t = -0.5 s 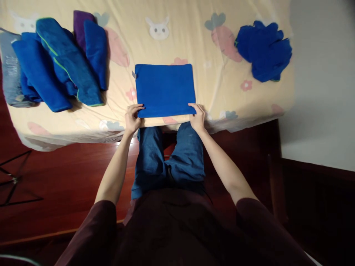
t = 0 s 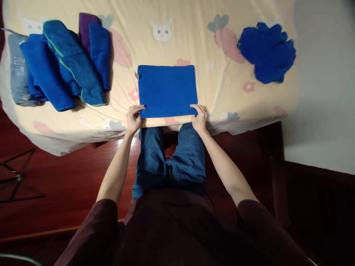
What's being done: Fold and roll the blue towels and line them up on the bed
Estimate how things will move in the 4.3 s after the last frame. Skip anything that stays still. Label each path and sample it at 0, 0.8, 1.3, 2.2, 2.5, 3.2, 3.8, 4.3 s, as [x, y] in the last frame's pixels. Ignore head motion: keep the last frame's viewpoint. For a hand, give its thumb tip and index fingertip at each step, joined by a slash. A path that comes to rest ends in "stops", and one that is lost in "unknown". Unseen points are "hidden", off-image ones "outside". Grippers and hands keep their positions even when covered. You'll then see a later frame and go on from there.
blue towel: [168, 91] [168, 91] [169, 95] [168, 96] [167, 95] [166, 94] [166, 99] [165, 102]
left hand: [143, 111]/[146, 109] [139, 108]/[140, 108] [140, 107]/[140, 111] [151, 118]/[152, 104] [147, 115]/[149, 103] [142, 109]/[143, 103] [139, 106]/[137, 101] [137, 106]/[135, 104]
right hand: [196, 115]/[189, 106] [195, 108]/[196, 104] [196, 106]/[197, 106] [184, 116]/[182, 105] [189, 115]/[185, 103] [195, 111]/[194, 102] [196, 107]/[199, 101] [195, 107]/[198, 104]

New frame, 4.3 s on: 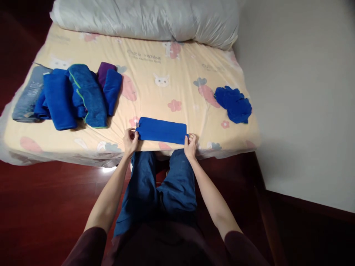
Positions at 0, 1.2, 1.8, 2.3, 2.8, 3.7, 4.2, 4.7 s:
blue towel: [162, 130] [163, 131] [163, 133] [163, 135] [164, 135] [163, 135] [155, 120] [111, 93]
left hand: [137, 131]/[135, 130] [143, 139]/[144, 129] [138, 133]/[138, 129] [136, 131]/[135, 127] [145, 135]/[146, 127] [146, 131]/[145, 136] [147, 106]/[143, 106] [114, 83]/[106, 78]
right hand: [187, 136]/[189, 134] [178, 144]/[179, 134] [184, 139]/[185, 134] [185, 137]/[188, 133] [180, 138]/[180, 129] [182, 139]/[177, 130] [166, 140]/[166, 135] [108, 120]/[115, 108]

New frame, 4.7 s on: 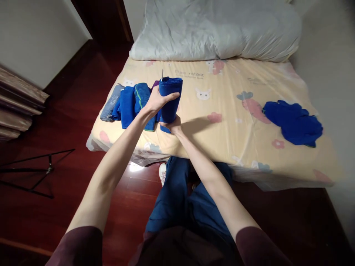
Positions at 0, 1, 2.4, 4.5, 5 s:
blue towel: [293, 120] [293, 120] [293, 120] [209, 185] [204, 185]
left hand: [179, 95]/[172, 91] [160, 89]/[141, 66] [189, 119]/[191, 109] [211, 201]/[210, 201] [218, 191]/[219, 186]
right hand: [159, 123]/[165, 115] [166, 125]/[184, 113] [284, 118]/[287, 115] unknown

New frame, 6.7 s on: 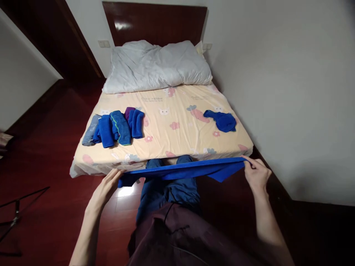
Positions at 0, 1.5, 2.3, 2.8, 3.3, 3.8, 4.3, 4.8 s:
blue towel: [183, 171] [183, 152] [184, 128] [183, 134] stops
left hand: [118, 178]/[126, 172] [136, 133]/[137, 134] [148, 140]/[150, 139] [148, 150]/[149, 148] [164, 143]/[165, 136] [177, 142]/[176, 136] [152, 145]/[147, 139] [151, 146]/[146, 140]
right hand: [246, 160]/[242, 156] [240, 134]/[245, 134] [224, 134]/[225, 133] [226, 143]/[225, 144] [210, 138]/[208, 131] [178, 142]/[177, 136] [212, 139]/[214, 134] [193, 140]/[196, 135]

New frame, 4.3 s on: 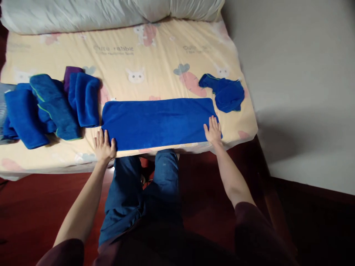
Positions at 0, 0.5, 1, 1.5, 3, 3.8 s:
blue towel: [161, 123] [162, 123] [164, 123] [161, 125] [158, 123] [154, 123]
left hand: [115, 139]/[106, 129] [113, 140]/[105, 130] [117, 140]/[111, 130] [176, 125]/[178, 116] [112, 136]/[109, 126] [113, 136]/[109, 126]
right hand: [203, 124]/[207, 116] [176, 128]/[182, 119] [155, 132]/[158, 123] [155, 132]/[159, 124] [154, 131]/[157, 123] [184, 107]/[187, 100]

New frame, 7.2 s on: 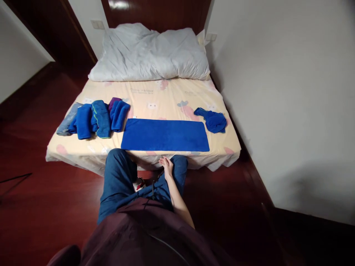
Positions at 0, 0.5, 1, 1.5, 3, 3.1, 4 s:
right hand: [164, 158]/[163, 157] [165, 154]/[166, 151] [167, 150]/[165, 148] [167, 152]/[164, 149] unknown

